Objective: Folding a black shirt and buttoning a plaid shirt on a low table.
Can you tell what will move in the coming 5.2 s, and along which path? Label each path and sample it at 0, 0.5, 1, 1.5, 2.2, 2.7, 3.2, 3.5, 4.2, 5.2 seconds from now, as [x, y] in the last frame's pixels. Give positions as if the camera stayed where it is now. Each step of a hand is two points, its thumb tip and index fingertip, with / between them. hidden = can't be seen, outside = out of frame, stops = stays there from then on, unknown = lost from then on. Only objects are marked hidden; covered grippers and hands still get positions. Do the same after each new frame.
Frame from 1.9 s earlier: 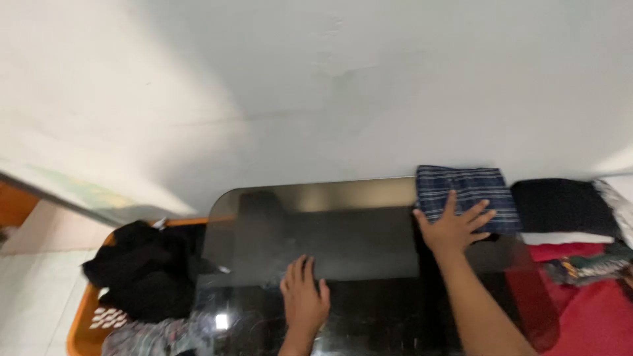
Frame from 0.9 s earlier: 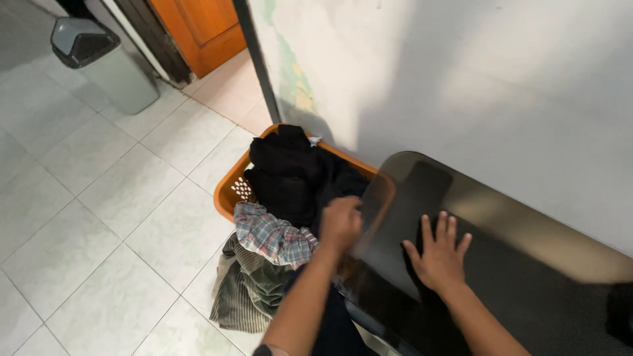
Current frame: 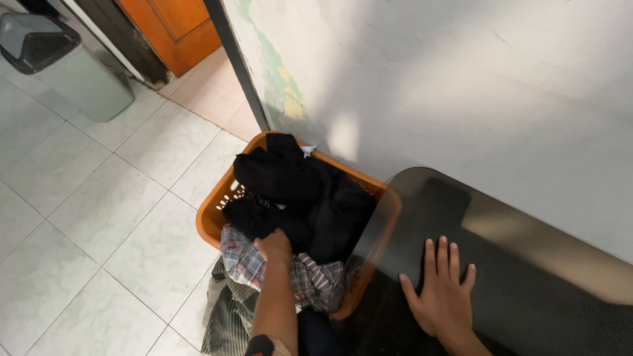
black track pants with gray markings: [287, 176] [287, 176] [291, 186] [280, 183] [278, 183] [267, 178] [485, 194] [486, 240] [531, 344] [528, 355]
crumpled black garment: [259, 220] [250, 218] [274, 215] stops
left hand: [283, 239]/[278, 233] [270, 200]/[254, 190] [314, 227]/[314, 228] [257, 185]/[252, 191] [248, 186]/[245, 188] [243, 161]/[244, 154] [534, 155]/[534, 129] outside [421, 290]/[395, 250] [451, 294]/[461, 266]
right hand: [405, 276]/[431, 240] [406, 276]/[432, 240] [406, 273]/[433, 235] [404, 274]/[430, 238] [405, 273]/[430, 237] [404, 272]/[431, 238] [409, 273]/[436, 234] [512, 278]/[526, 251] outside outside

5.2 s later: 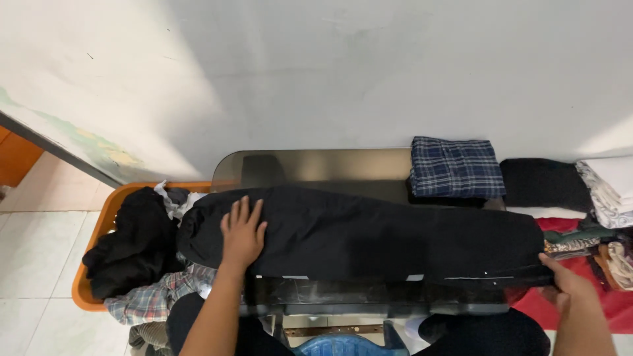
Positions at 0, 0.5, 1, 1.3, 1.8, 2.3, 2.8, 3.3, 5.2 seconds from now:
black track pants with gray markings: [361, 237] [364, 237] [358, 230] [360, 231] [362, 229] [365, 232] [370, 228] [367, 231] [395, 248]
left hand: [264, 223]/[258, 201] [256, 209]/[256, 200] [253, 192]/[248, 190] [252, 195]/[244, 194] [251, 196]/[241, 187] [197, 237]/[197, 255] [185, 223]/[179, 238] [187, 224]/[168, 235] [381, 243]/[369, 213]
right hand: [545, 254]/[542, 269] [472, 212]/[475, 201] [435, 200]/[438, 200] [440, 199]/[446, 203] [443, 203]/[456, 198] [539, 253]/[545, 267] [581, 251]/[586, 265] [553, 262]/[550, 287] [567, 200]/[583, 184]

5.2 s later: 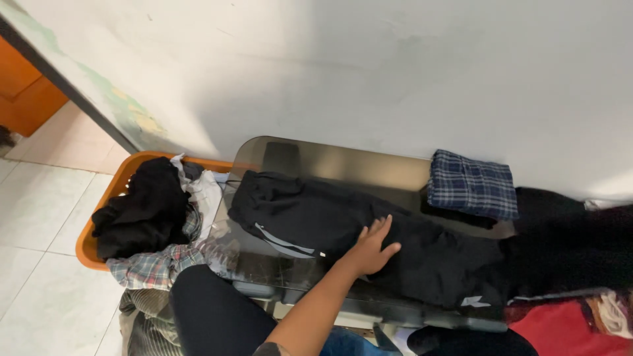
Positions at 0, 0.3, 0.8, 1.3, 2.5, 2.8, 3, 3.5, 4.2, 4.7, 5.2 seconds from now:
black track pants with gray markings: [410, 252] [350, 241] [330, 219] [323, 221] [333, 222] [329, 215] [326, 220] [327, 223] [335, 228] [380, 236] [313, 210]
left hand: [396, 246]/[388, 215] [331, 193]/[359, 192] [247, 195]/[251, 198] [247, 211]/[244, 208] [259, 178]/[251, 183] [300, 195]/[291, 170] [299, 208]/[293, 181] [287, 207]/[279, 181] [335, 234]/[324, 207] [374, 239]/[373, 216] [343, 249]/[324, 242]
right hand: [591, 228]/[607, 215] [385, 165]/[396, 139] [280, 257]/[289, 219] [380, 239]/[404, 215] [397, 197]/[400, 200] [353, 232]/[360, 199] [354, 249]/[357, 212] [378, 288]/[387, 236] [400, 250]/[401, 248] [449, 246]/[441, 236] [319, 165]/[328, 164]

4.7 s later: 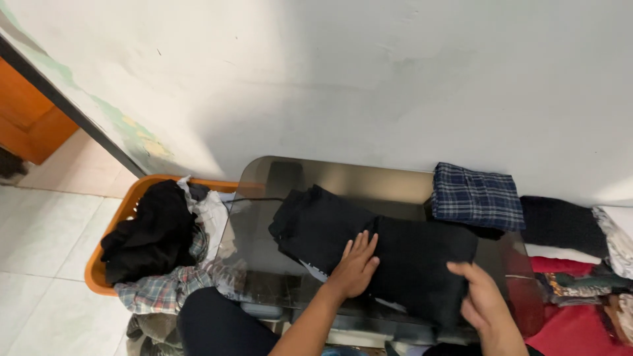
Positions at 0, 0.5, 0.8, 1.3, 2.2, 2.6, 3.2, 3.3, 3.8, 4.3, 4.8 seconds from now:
black track pants with gray markings: [381, 255] [312, 230] [299, 228] [309, 234] [315, 245] [326, 230] [359, 195] [353, 218] [354, 248] stops
left hand: [374, 258]/[372, 234] [343, 269]/[325, 262] [288, 256]/[283, 255] [286, 245]/[275, 251] [301, 252]/[290, 244] [304, 255]/[288, 229] [266, 206]/[263, 191] [270, 203]/[269, 190] [287, 228]/[278, 204] [276, 223]/[256, 207] [275, 221]/[253, 224]
right hand: [450, 264]/[443, 254] [316, 186]/[325, 184] [333, 208]/[348, 199] [339, 227]/[348, 239] [313, 213]/[305, 175] [324, 199]/[321, 188] [432, 128]/[435, 133] [433, 162]/[442, 172] [436, 238]/[436, 243] [438, 248]/[446, 247] [438, 249]/[446, 250]

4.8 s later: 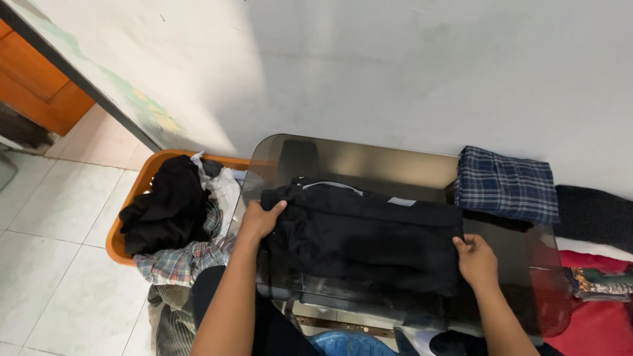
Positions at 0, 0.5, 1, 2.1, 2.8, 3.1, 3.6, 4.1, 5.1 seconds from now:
black track pants with gray markings: [364, 237] [362, 227] [363, 232] [306, 204] [360, 220] [355, 212] [352, 215] [359, 218] [352, 220]
left hand: [283, 204]/[261, 207] [285, 181]/[272, 176] [339, 200]/[320, 170] [306, 222]/[288, 232] [344, 229]/[320, 228] [325, 218]/[310, 217] [318, 213]/[314, 220] [327, 215]/[316, 219] [321, 219]/[298, 217]
right hand: [455, 239]/[463, 240] [455, 239]/[463, 241] [452, 238]/[461, 237] [336, 171]/[348, 167] [392, 224]/[391, 239] [390, 210]/[393, 210] [385, 198]/[402, 196] [393, 199]/[400, 217] [376, 204]/[401, 201]

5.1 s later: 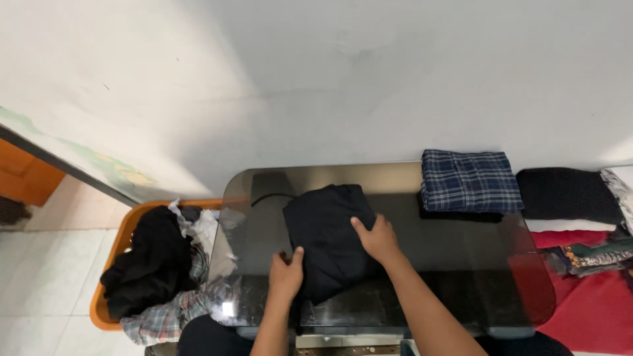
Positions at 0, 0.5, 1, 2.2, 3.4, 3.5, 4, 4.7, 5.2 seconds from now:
black track pants with gray markings: [332, 239] [331, 250] [396, 210] [458, 188] [464, 193] [467, 188] [464, 185] [459, 171] [459, 171]
left hand: [302, 244]/[281, 246] [300, 241]/[288, 248] [373, 173]/[361, 174] [431, 171]/[420, 169] [442, 180]/[427, 176] [442, 179]/[425, 175] [481, 197]/[466, 168] [279, 280]/[251, 255] [214, 316]/[187, 311]
right hand: [352, 220]/[378, 212] [350, 237]/[353, 247] [424, 211]/[425, 206] [507, 191]/[501, 202] [516, 199]/[516, 202] [524, 201]/[519, 206] [481, 174]/[498, 150] [477, 219]/[473, 185] [388, 230]/[401, 193]

